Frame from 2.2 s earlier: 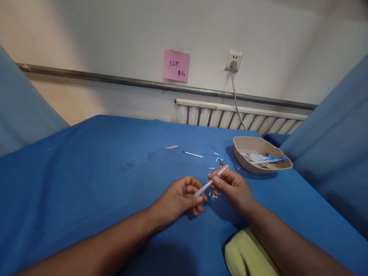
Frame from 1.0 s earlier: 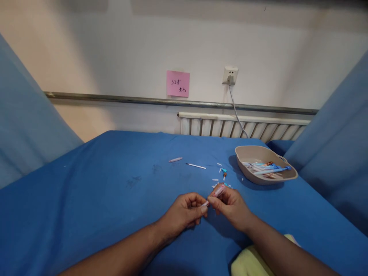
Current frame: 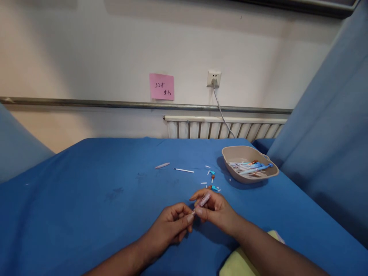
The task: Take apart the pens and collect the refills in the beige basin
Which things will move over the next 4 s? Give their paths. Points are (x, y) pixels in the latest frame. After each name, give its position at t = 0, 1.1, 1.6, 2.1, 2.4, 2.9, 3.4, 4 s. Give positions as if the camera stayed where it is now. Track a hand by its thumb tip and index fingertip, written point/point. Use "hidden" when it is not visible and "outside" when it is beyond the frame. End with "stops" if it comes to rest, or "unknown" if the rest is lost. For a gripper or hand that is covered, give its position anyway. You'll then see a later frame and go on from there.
pale lilac and pink pen: (195, 210) (194, 213) (193, 213) (193, 213) (191, 218) (185, 223) (185, 227) (202, 207)
left hand: (196, 214)/(192, 223) (195, 212)/(192, 223) (195, 212)/(192, 223) (192, 206)/(195, 219) (193, 208)/(198, 217) (188, 202)/(195, 221) (190, 202)/(197, 221) (181, 195)/(190, 201)
right hand: (196, 213)/(194, 206) (196, 203)/(200, 204) (197, 200)/(203, 206) (198, 198)/(203, 206) (201, 200)/(199, 198) (192, 219)/(189, 215) (191, 226)/(185, 220) (211, 205)/(207, 203)

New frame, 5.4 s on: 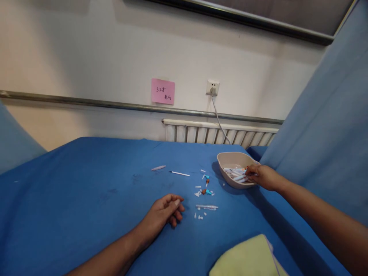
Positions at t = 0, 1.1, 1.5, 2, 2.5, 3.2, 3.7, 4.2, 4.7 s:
short translucent pen front section: (158, 168) (161, 170) hidden hidden hidden (194, 203) hidden hidden hidden
thin white pen refill: (180, 173) (180, 173) (181, 175) (185, 174) (207, 199) (210, 192) (206, 196) (203, 203) (199, 200)
translucent pink pen barrel: (207, 207) (216, 191) (218, 187) (221, 188) (218, 188) (227, 185) (220, 189) (213, 199) (212, 194)
left hand: (183, 200)/(184, 202) (163, 171)/(163, 167) (169, 170)/(171, 167) (176, 176)/(176, 177) (197, 203)/(195, 207) (198, 206)/(201, 206) (198, 207)/(201, 209) (201, 208)/(204, 211) (196, 202)/(201, 204)
right hand: (249, 176)/(245, 176) (207, 204)/(199, 198) (215, 187)/(214, 188) (212, 185)/(213, 187) (209, 186)/(211, 188) (222, 182)/(220, 186) (213, 188)/(213, 192) (203, 199)/(203, 199) (212, 189)/(212, 190)

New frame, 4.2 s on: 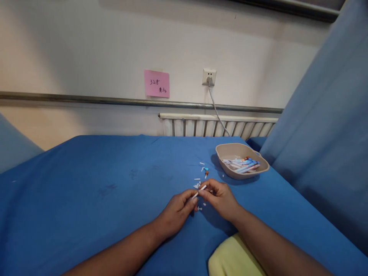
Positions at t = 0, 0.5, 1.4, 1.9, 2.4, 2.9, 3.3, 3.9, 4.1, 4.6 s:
short translucent pen front section: hidden hidden hidden (190, 203) (190, 200) (187, 198) (191, 192) (192, 193) (193, 192) (188, 190)
thin white pen refill: (198, 193) (194, 190) (199, 194) (197, 202) (200, 196) (197, 197) hidden hidden hidden hidden
translucent pink pen barrel: (210, 190) (209, 185) (210, 192) (209, 199) (211, 191) (207, 195) (208, 191) stops
left hand: (199, 199)/(202, 202) (194, 194)/(199, 195) (194, 199)/(197, 203) (196, 203)/(200, 195) (196, 202)/(199, 200) (194, 202)/(196, 194) (187, 185)/(189, 188) (193, 193)/(190, 194) (190, 188)/(192, 187) (188, 184)/(190, 189)
right hand: (200, 191)/(201, 191) (209, 180)/(210, 181) (206, 187)/(212, 192) (202, 199)/(203, 199) (203, 192)/(205, 192) (203, 198)/(203, 200) (204, 192)/(204, 194) stops

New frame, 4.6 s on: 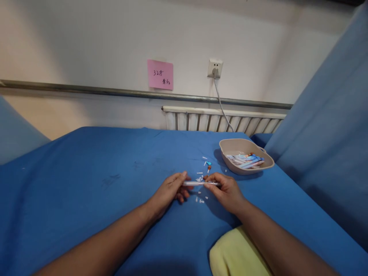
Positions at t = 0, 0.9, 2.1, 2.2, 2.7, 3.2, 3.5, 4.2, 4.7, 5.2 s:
short translucent pen front section: (190, 183) (195, 184) (194, 176) (201, 166) (230, 154) hidden hidden hidden hidden hidden
translucent pink pen barrel: (209, 183) (209, 183) (212, 171) (221, 162) (249, 155) (245, 155) hidden hidden hidden hidden
teal and brown pen toppers: (208, 170) (208, 170) (208, 170) (208, 170) (208, 170) (208, 170) (208, 170) (205, 174) (208, 183) (207, 183)
left hand: (190, 177)/(192, 182) (196, 185)/(191, 185) (189, 174)/(187, 181) (190, 174)/(189, 180) (193, 180)/(190, 181) (192, 180)/(190, 181) (191, 180)/(190, 182) (214, 164)/(216, 160) (214, 171)/(218, 166) (211, 172)/(213, 173)
right hand: (206, 185)/(205, 186) (206, 186)/(205, 184) (219, 164)/(216, 168) (230, 157)/(228, 161) (258, 151)/(257, 153) (254, 152)/(253, 150) (253, 153)/(254, 150) (242, 159)/(235, 154) (228, 174)/(221, 173) (225, 182)/(220, 175)

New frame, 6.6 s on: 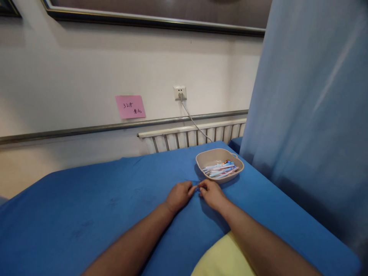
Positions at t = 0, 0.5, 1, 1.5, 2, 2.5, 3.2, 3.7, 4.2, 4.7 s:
teal and brown pen toppers: hidden (207, 155) (210, 159) (209, 165) stops
small white pen bits: (182, 221) (182, 221) (182, 221) (189, 194) (178, 190) (168, 186) (165, 203) (166, 202) (173, 203) (203, 157)
left hand: (196, 187)/(192, 193) (214, 154)/(212, 154) (216, 158)/(215, 158) (194, 199)/(186, 195) (193, 188)/(190, 192) (169, 175)/(166, 183) (169, 195)/(169, 190) (169, 195)/(170, 189) (177, 195)/(178, 192) (209, 155)/(207, 155)
right hand: (201, 188)/(198, 186) (199, 191)/(195, 189) (199, 192)/(195, 190) (198, 193)/(194, 192) (199, 192)/(196, 190) (182, 203)/(183, 191) (182, 191)/(182, 192) (185, 202)/(182, 199) (178, 195)/(177, 192) (181, 194)/(177, 193)

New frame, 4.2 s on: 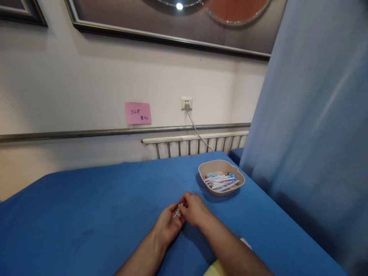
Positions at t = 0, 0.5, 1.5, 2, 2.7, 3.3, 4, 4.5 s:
small white pen bits: (177, 213) (207, 168) (209, 175) hidden hidden hidden hidden hidden
left hand: (181, 205)/(183, 202) (213, 166)/(211, 166) (209, 169)/(206, 168) (180, 217)/(175, 227) (175, 212)/(172, 223) (175, 215)/(172, 223) (175, 216)/(173, 224) (156, 188)/(160, 175)
right hand: (183, 205)/(182, 202) (185, 204)/(181, 202) (184, 206)/(180, 204) (183, 207)/(181, 209) (182, 204)/(181, 208) (183, 207)/(182, 212) (184, 211)/(182, 213) (190, 165)/(198, 143)

